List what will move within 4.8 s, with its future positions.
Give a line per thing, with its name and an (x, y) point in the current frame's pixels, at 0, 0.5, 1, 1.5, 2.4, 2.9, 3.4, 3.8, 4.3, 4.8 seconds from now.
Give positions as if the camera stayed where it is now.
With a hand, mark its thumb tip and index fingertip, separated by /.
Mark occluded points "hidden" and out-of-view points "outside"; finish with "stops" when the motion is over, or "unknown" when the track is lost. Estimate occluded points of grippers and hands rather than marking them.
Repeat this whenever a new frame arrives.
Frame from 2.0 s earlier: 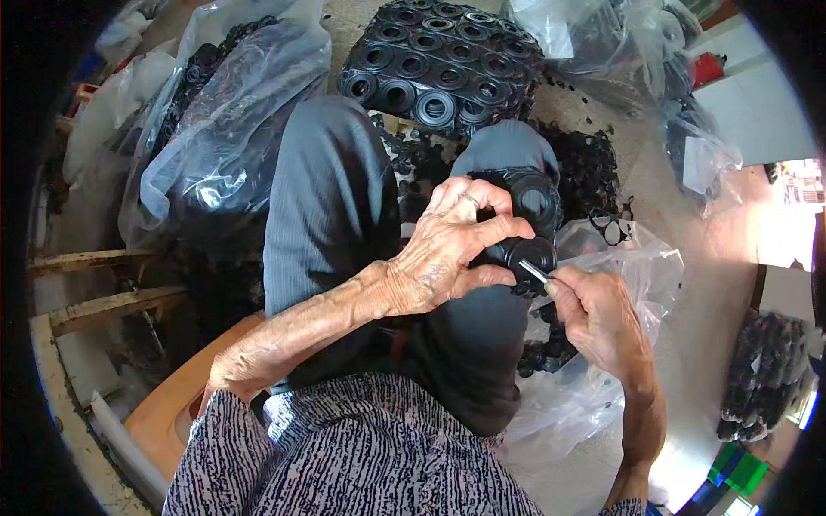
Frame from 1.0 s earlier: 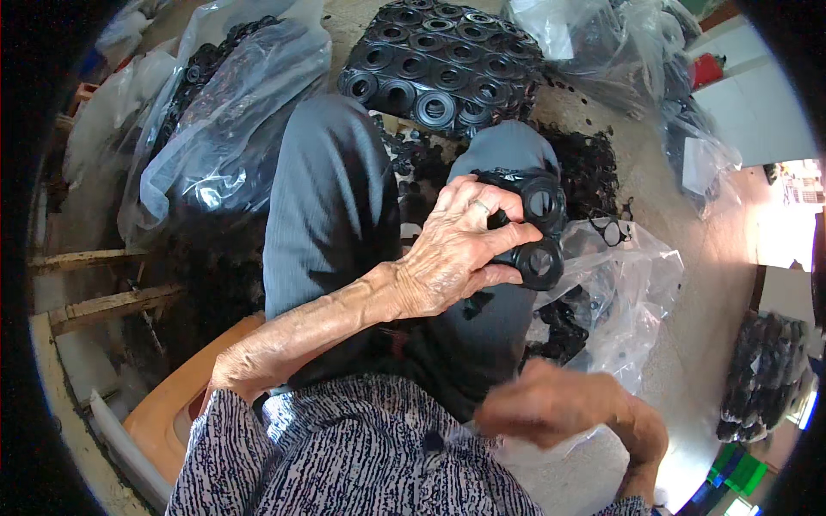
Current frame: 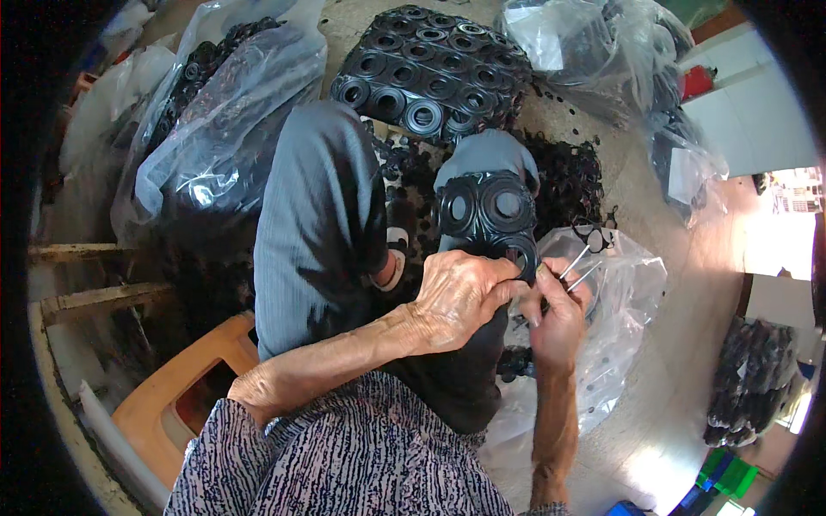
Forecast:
metal tweezers: (578, 270) (548, 239) (548, 241) (549, 250) hidden hidden (582, 225) (562, 223) (584, 232) (609, 243)
black molded rubber sheet piece: (488, 219) (492, 212) (488, 225) (486, 223) (513, 222) (497, 218) (486, 224) (493, 229) (494, 248) (489, 246)
bunch of black rubber rings: hidden (468, 248) (464, 276) (407, 263) (421, 210) (506, 240) (501, 247) (414, 179) (392, 205) (471, 262)
left hand: (517, 291)/(505, 284) (467, 250)/(488, 263) (452, 274)/(481, 311) (365, 243)/(448, 282) (470, 242)/(492, 236) (517, 256)/(514, 232) (515, 264)/(515, 244) (395, 174)/(433, 187) (435, 212)/(450, 221) (485, 286)/(483, 257)
right hand: (541, 269)/(534, 268) (529, 243)/(530, 245) (530, 243)/(529, 247) (532, 249)/(530, 255) (583, 244)/(577, 231) (548, 236)/(543, 235) (552, 219)/(549, 220) (546, 235)/(551, 233) (556, 232)/(563, 216) (588, 235)/(592, 224)

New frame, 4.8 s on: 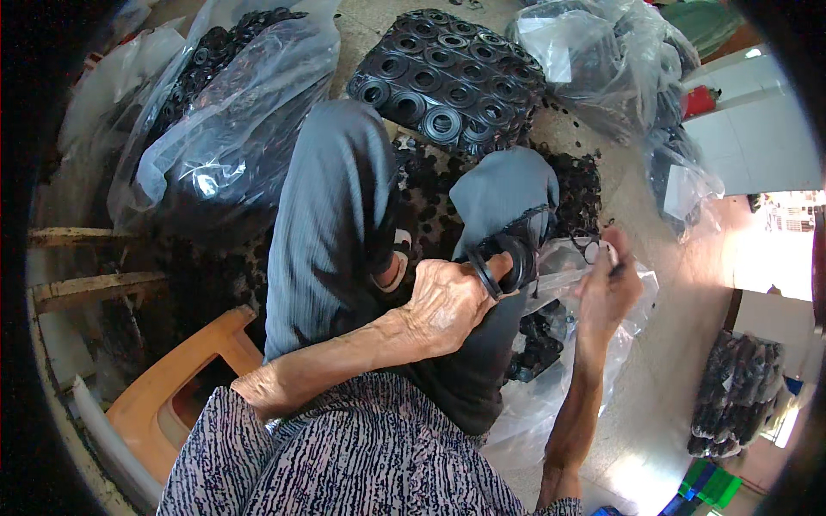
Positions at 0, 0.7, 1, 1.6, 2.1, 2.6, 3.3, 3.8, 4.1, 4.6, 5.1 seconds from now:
metal tweezers: (613, 259) (583, 256) (597, 243) (554, 237) (545, 237) (535, 236) (554, 318) (547, 307) (571, 280) (553, 310) (578, 270)
black molded rubber sheet piece: (508, 258) (517, 256) (516, 268) (465, 263) (487, 282) (487, 282) (505, 295) (509, 295) (513, 280) hidden hidden
bunch of black rubber rings: (484, 271) (492, 262) (481, 284) (424, 252) (461, 299) (423, 275) (469, 287) (473, 288) (451, 287) (469, 274) (460, 277)
left hand: (495, 295)/(496, 267) (522, 295)/(498, 276) (505, 305)/(494, 289) (392, 245)/(421, 264) (491, 329)/(488, 329) (470, 298)/(465, 295) (494, 323)/(484, 305) (486, 329)/(478, 305) (487, 330)/(476, 319) (491, 314)/(482, 298) (469, 304)/(489, 307)
right hand: (594, 251)/(597, 240) (536, 262)/(534, 264) (575, 236)/(574, 239) (557, 254)/(568, 237) (558, 244)/(574, 223) (530, 229)/(545, 208) (524, 310)/(532, 298) (542, 290)/(543, 291) (557, 269)/(558, 280) (508, 304)/(510, 296) (571, 266)/(570, 266)

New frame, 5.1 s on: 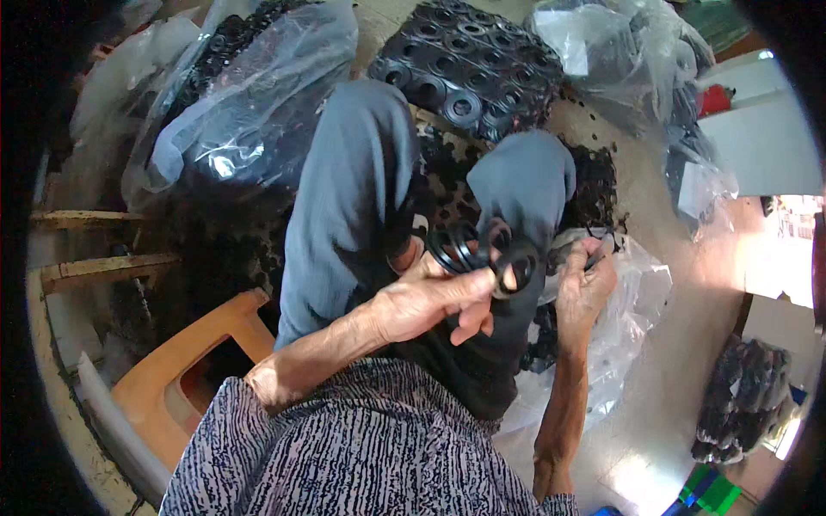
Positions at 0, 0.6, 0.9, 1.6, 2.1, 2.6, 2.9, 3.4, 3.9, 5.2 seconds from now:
metal tweezers: (595, 255) hidden hidden hidden (549, 340) (538, 318) (533, 316) hidden hidden hidden
bunch of black rubber rings: (481, 253) (286, 90) (187, 36) hidden hidden hidden hidden hidden hidden hidden
black molded rubber sheet piece: hidden hidden hidden (560, 329) (560, 329) (560, 329) (559, 335) (591, 337) (639, 268) (524, 204)
left hand: (490, 280)/(509, 284) (276, 98)/(312, 95) (207, 42)/(198, 57) (170, 115)/(171, 115) (168, 97)/(173, 94) (288, 37)/(301, 27) (374, 95)/(380, 94) (500, 190)/(517, 186) (594, 267)/(598, 247) (446, 223)/(460, 198)
right hand: (588, 251)/(588, 251) (642, 210)/(648, 209) (633, 189)/(640, 186) (580, 299)/(580, 308) (543, 342)/(538, 352) (534, 327)/(547, 319) (528, 323)/(537, 320) (584, 355)/(580, 354) (602, 277)/(601, 245) (566, 278)/(566, 260)

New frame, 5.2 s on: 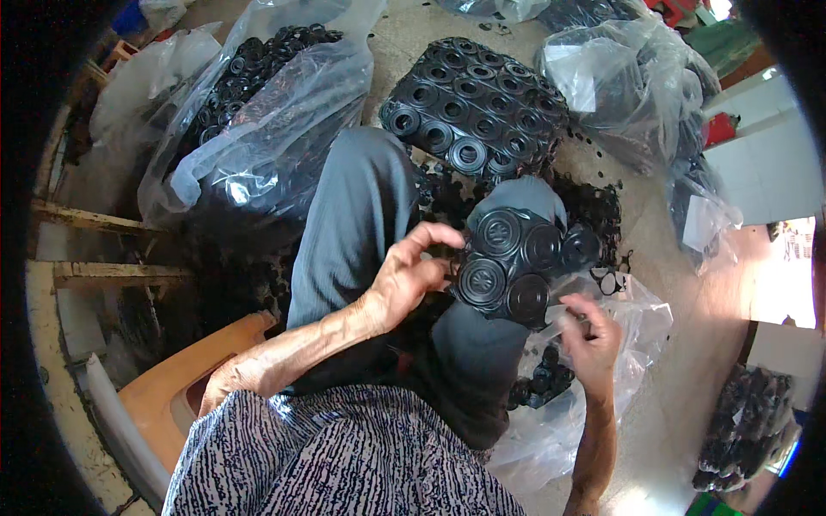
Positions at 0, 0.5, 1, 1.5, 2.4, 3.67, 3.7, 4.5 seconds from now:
metal tweezers: hidden (568, 264) (515, 248) (450, 371) (668, 268) (458, 398) (460, 405) (556, 274)
black molded rubber sheet piece: (512, 264) (505, 263) (497, 268) (485, 288) (591, 260) (516, 261) (514, 259) (533, 267)
left hand: (446, 271)/(460, 246) (487, 227)/(491, 227) (495, 235)/(499, 228) (483, 234)/(488, 234) (579, 262)/(583, 201) (498, 256)/(498, 226) (493, 254)/(494, 225) (523, 248)/(523, 226)
right hand: (558, 323)/(559, 306) (576, 294)/(576, 278) (531, 272)/(532, 271) (486, 385)/(480, 375) (664, 305)/(660, 278) (497, 392)/(490, 385) (492, 409)/(482, 402) (563, 296)/(563, 284)

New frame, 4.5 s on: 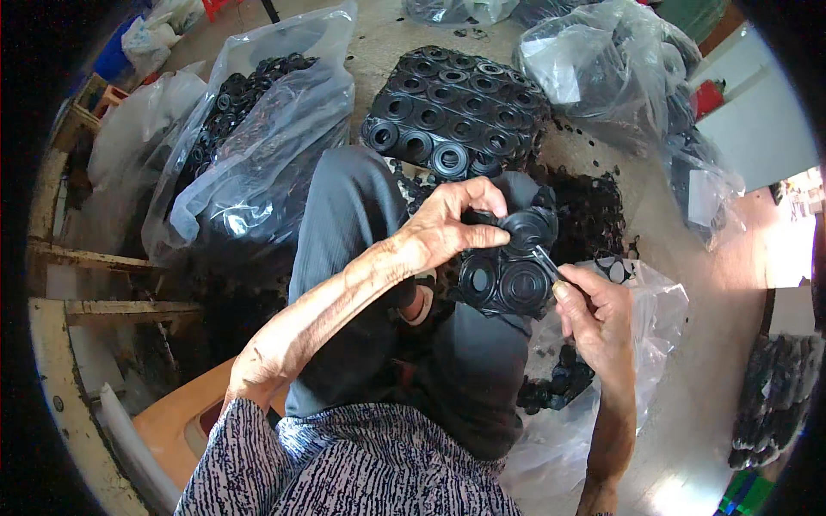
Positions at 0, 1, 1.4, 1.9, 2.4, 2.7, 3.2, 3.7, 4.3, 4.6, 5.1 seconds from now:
metal tweezers: (549, 266) (536, 243) (538, 242) (545, 334) (539, 295) (530, 289) (484, 412) (583, 284) (575, 266) (568, 270) (561, 266)
left hand: (510, 243)/(506, 220) (516, 224)/(512, 211) (519, 225)/(515, 210) (506, 220)/(503, 202) (501, 284)/(489, 275) unknown
right hand: (559, 287)/(558, 275) (553, 257)/(553, 257) (555, 257)/(560, 261) (563, 350)/(565, 342) (563, 316)/(564, 312) (553, 298)/(557, 303) (520, 405)/(515, 402) (592, 301)/(590, 291) (584, 290)/(584, 280) (581, 295)/(580, 290) (577, 283)/(573, 287)

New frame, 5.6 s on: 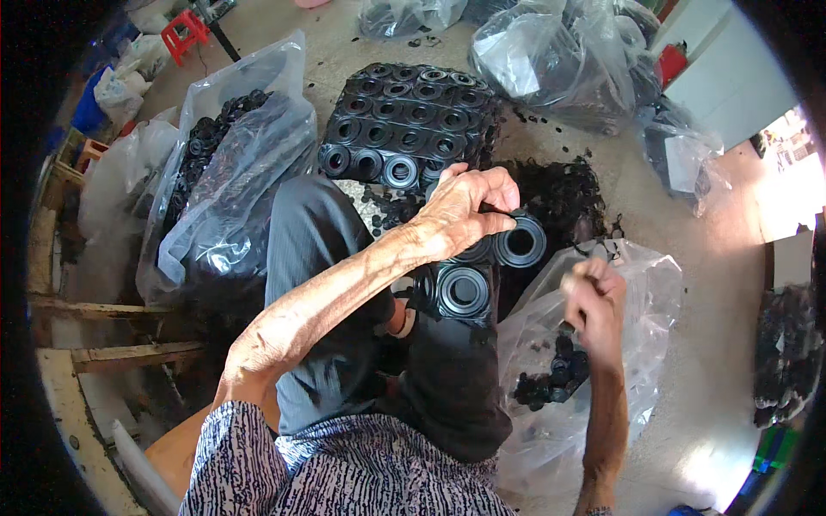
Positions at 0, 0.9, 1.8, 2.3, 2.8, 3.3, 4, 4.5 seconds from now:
metal tweezers: (538, 249) (573, 232) (564, 262) (618, 249) (558, 247) (547, 245) (564, 231) (537, 227)
black molded rubber sheet piece: (454, 271) (450, 268) (447, 274) (447, 274) (447, 274) (455, 263) (454, 246) (475, 281)
black rubber ring: (519, 241) (521, 246) (512, 266) (575, 226) (197, 109) hidden hidden hidden
black rubber ring: hidden hidden hidden hidden hidden (478, 241) (491, 242) (389, 236)
left hand: (508, 226)/(510, 210) (543, 233)/(537, 222) (533, 187)/(526, 184) (545, 183)/(542, 170) (186, 99)/(183, 93) (484, 278)/(478, 252) (494, 267)/(480, 257) (358, 241)/(389, 252)
right hand: (547, 297)/(554, 292) (539, 244)/(544, 235) (535, 268)/(530, 261) (586, 239)/(586, 227) (535, 250)/(531, 252) (505, 256)/(505, 256) (531, 226)/(529, 228) (525, 246)/(529, 240)

